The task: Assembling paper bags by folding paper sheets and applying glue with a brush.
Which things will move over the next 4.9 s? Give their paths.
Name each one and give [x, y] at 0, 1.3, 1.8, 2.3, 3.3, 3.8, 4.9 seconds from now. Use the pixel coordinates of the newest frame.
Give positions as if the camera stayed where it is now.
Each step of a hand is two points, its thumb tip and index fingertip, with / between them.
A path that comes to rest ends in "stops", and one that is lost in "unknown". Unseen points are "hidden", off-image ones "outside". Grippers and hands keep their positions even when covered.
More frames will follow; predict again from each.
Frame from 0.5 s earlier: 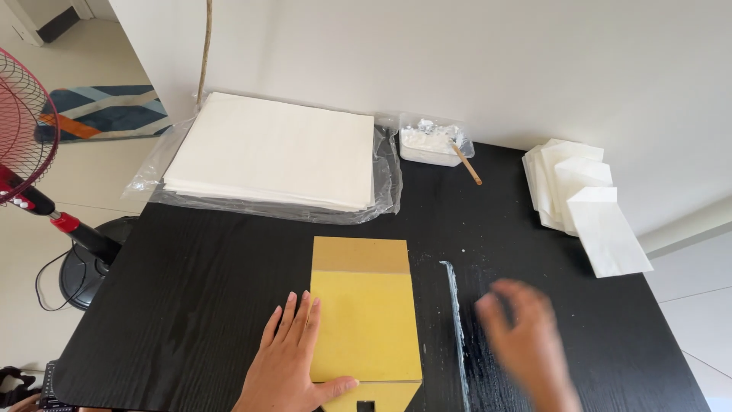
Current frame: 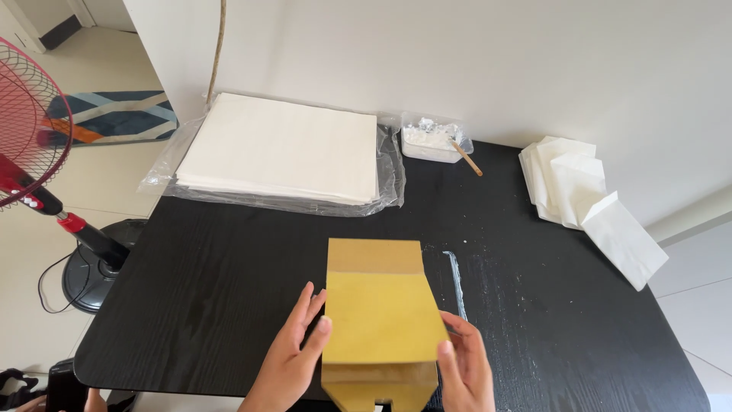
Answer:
yellow cardboard bag template: [380, 323] [368, 291] [371, 286] [374, 282] [404, 239] [373, 285] [369, 281]
white paper sheet: [284, 149] [284, 149] [289, 144] [277, 159] [277, 352] [304, 342] [349, 322]
left hand: [326, 321]/[308, 285] [338, 247]/[342, 218] [297, 190]/[301, 177] [276, 215]/[284, 207] [259, 410]/outside [276, 355]/[282, 333] [311, 363]/[302, 315]
right hand: [444, 342]/[441, 314] [392, 367]/[399, 334] unknown

